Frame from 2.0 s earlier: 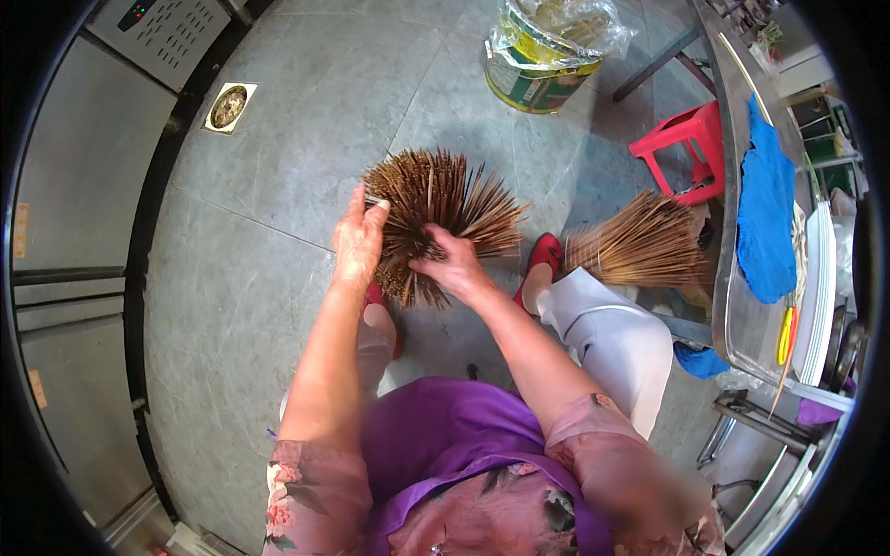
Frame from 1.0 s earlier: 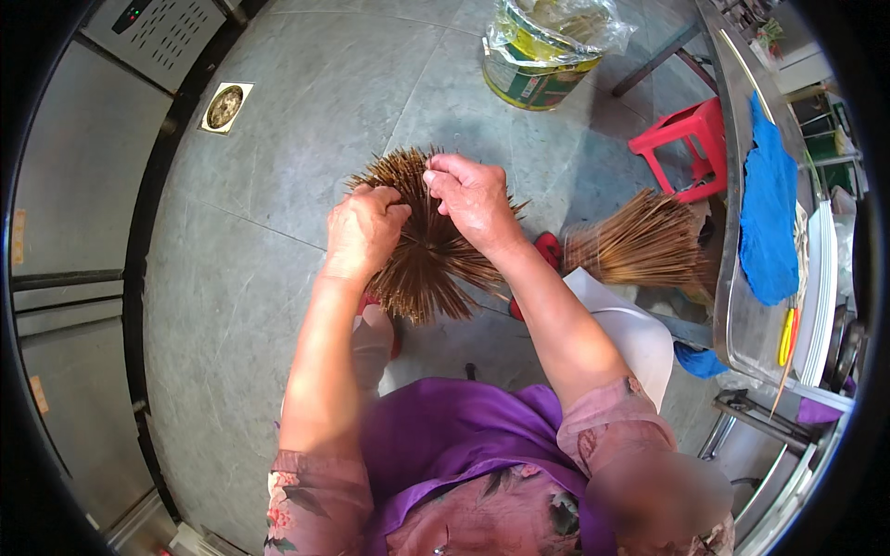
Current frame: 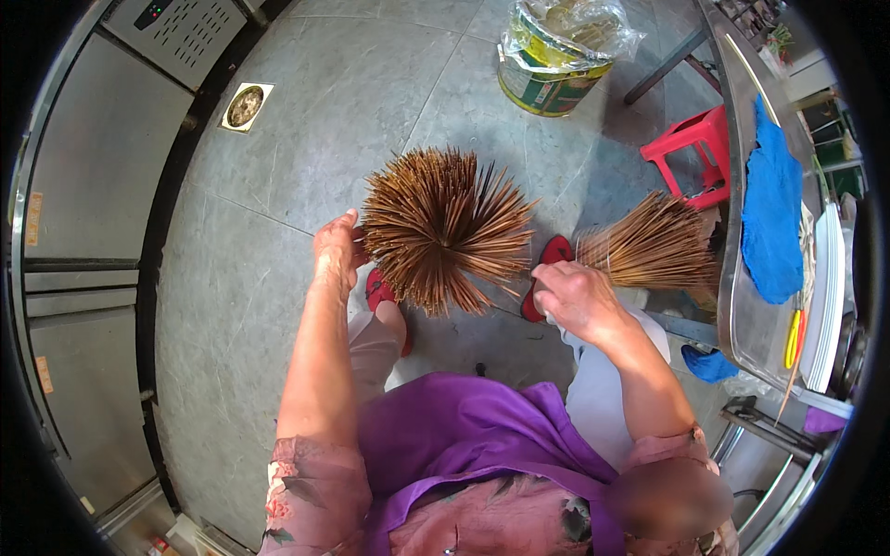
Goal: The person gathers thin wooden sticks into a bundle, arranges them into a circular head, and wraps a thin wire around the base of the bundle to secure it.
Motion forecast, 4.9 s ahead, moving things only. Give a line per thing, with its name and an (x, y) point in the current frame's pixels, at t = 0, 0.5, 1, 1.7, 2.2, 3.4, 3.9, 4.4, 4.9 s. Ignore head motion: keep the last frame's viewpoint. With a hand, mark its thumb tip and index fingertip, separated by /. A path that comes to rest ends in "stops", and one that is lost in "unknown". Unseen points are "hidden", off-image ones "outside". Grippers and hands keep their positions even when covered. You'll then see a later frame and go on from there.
left hand: (352, 209)/(357, 214) (383, 196)/(394, 203) (370, 271)/(367, 264) (389, 273)/(381, 270) (370, 277)/(370, 275) (351, 217)/(349, 222) (396, 217)/(387, 215) (352, 224)/(355, 227) (398, 268)/(406, 254)
right hand: (544, 295)/(542, 275) (547, 284)/(548, 269) (534, 282)/(533, 268) (517, 280)/(514, 266) (513, 278)/(512, 263) (564, 261)/(563, 240) (546, 288)/(546, 263) (544, 281)/(543, 260) (549, 274)/(547, 250)

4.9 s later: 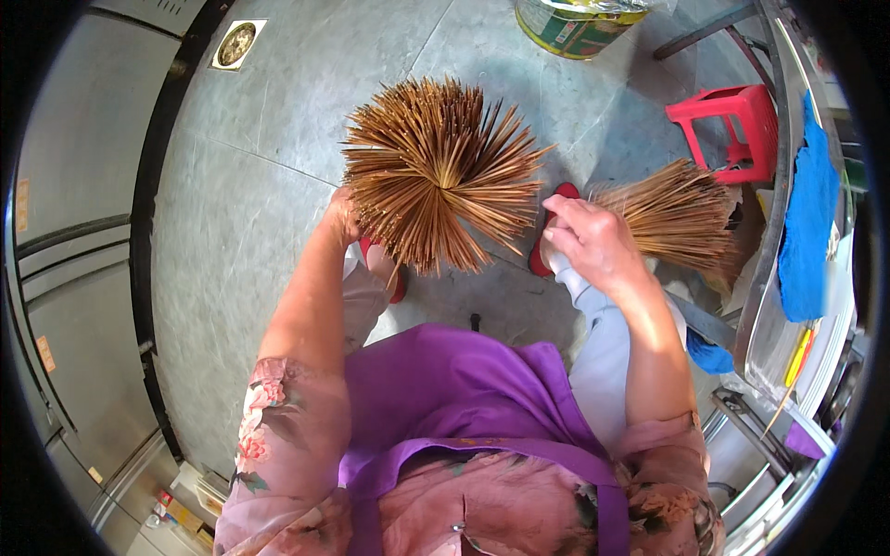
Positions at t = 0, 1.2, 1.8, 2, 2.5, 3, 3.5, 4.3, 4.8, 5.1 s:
bundle of wooden sticks in a metal can: (439, 175) (435, 171) (476, 164) (500, 151) (586, 122) (641, 114) (670, 111) (695, 121) stops
left hand: (388, 211)/(397, 196) (415, 163)/(420, 142) (448, 158)/(449, 140) (471, 152)/(471, 133) (546, 148)/(546, 127) (590, 117)/(594, 121) (620, 112)/(614, 112) (619, 193)/(619, 191) (607, 210)/(603, 197) (595, 194)/(592, 193)
right hand: (554, 236)/(553, 207) (437, 261)/(429, 243) (668, 280)/(663, 245) (661, 286)/(647, 255) (643, 339)/(629, 312) (649, 336)/(636, 292) (670, 293)/(652, 248) (667, 298)/(656, 261) (659, 301)/(658, 282) (651, 279)/(644, 258)

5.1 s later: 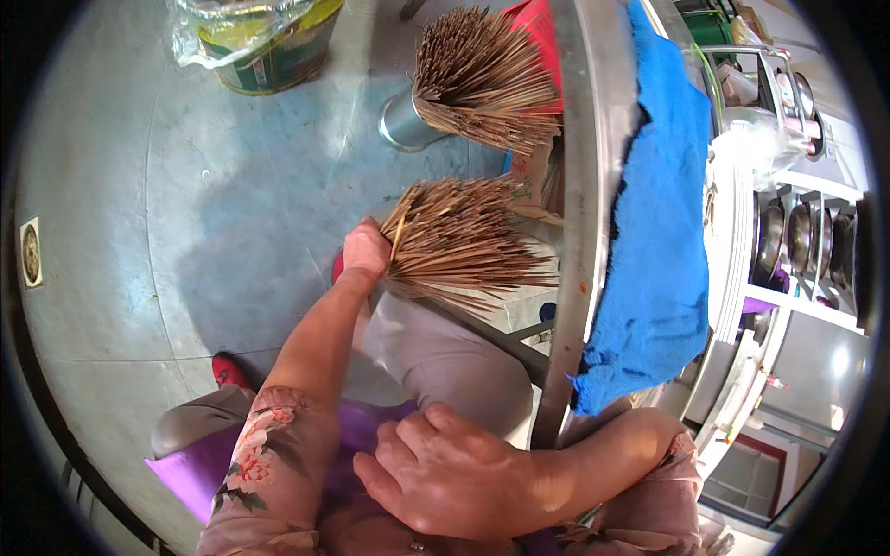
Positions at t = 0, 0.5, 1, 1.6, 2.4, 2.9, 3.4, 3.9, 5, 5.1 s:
bundle of wooden sticks in a clear plastic container: (452, 242) (295, 239) (288, 267) (250, 380) stops
left hand: (377, 234)/(374, 233) (282, 286)/(275, 290) (279, 343)/(273, 330) (158, 369)/(149, 333) (146, 402)/(121, 363) (157, 386)/(138, 349) (159, 358)/(145, 322) (157, 364)/(143, 324) (153, 387)/(149, 362) (150, 390)/(145, 364)
right hand: (393, 479)/(379, 456) (405, 447)/(381, 411) (407, 367)/(392, 318) (360, 422)/(366, 386) (347, 395)/(345, 374) (308, 427)/(293, 414) unknown

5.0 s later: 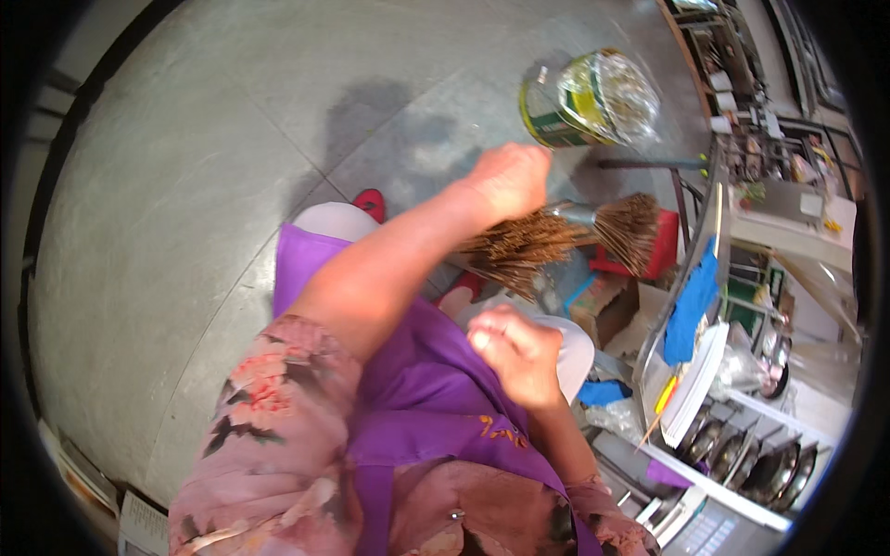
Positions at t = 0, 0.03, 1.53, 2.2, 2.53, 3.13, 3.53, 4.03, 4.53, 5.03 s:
single thin wooden stick: hidden hidden hidden (620, 251) (536, 134) (519, 118) (518, 121) stops
left hand: (527, 180)/(531, 172) (532, 179)/(535, 170) (527, 189)/(528, 182) (560, 267)/(576, 248) (561, 145)/(564, 147) (539, 121)/(538, 125) (538, 125)/(537, 127) (538, 129)/(539, 130) (539, 136)/(539, 134) (539, 138)/(540, 136)
right hand: (472, 342)/(472, 333) (490, 331)/(489, 325) (518, 273)/(521, 271) (684, 259)/(688, 248) (615, 211)/(619, 198) (514, 244)/(512, 242) (506, 261)/(505, 249) (500, 248)/(503, 248) (506, 252)/(504, 246) (498, 246)/(502, 245)

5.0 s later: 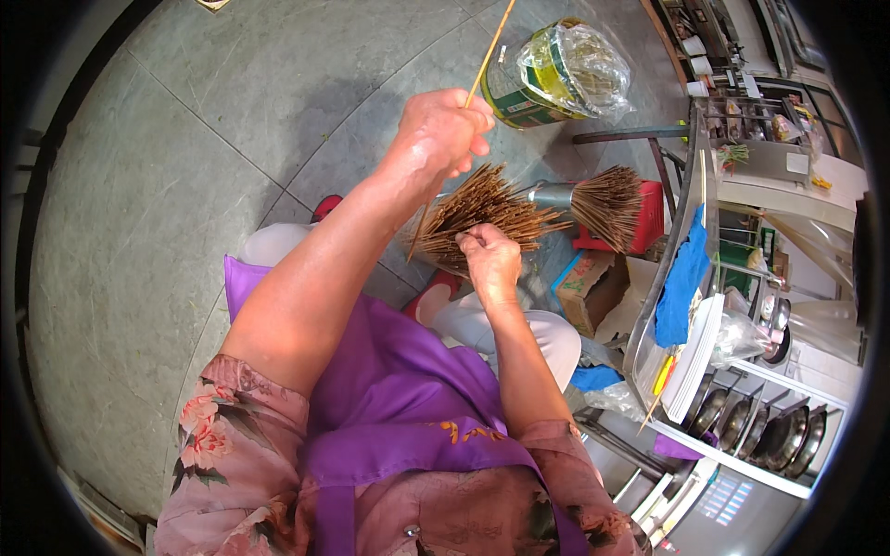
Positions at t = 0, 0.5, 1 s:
single thin wooden stick: (464, 111) (471, 114) (547, 221)
left hand: (485, 121)/(487, 118) (487, 133)/(491, 130) (526, 241)/(523, 238)
right hand: (463, 241)/(468, 239) (476, 236)/(476, 233) (560, 237)/(561, 232)

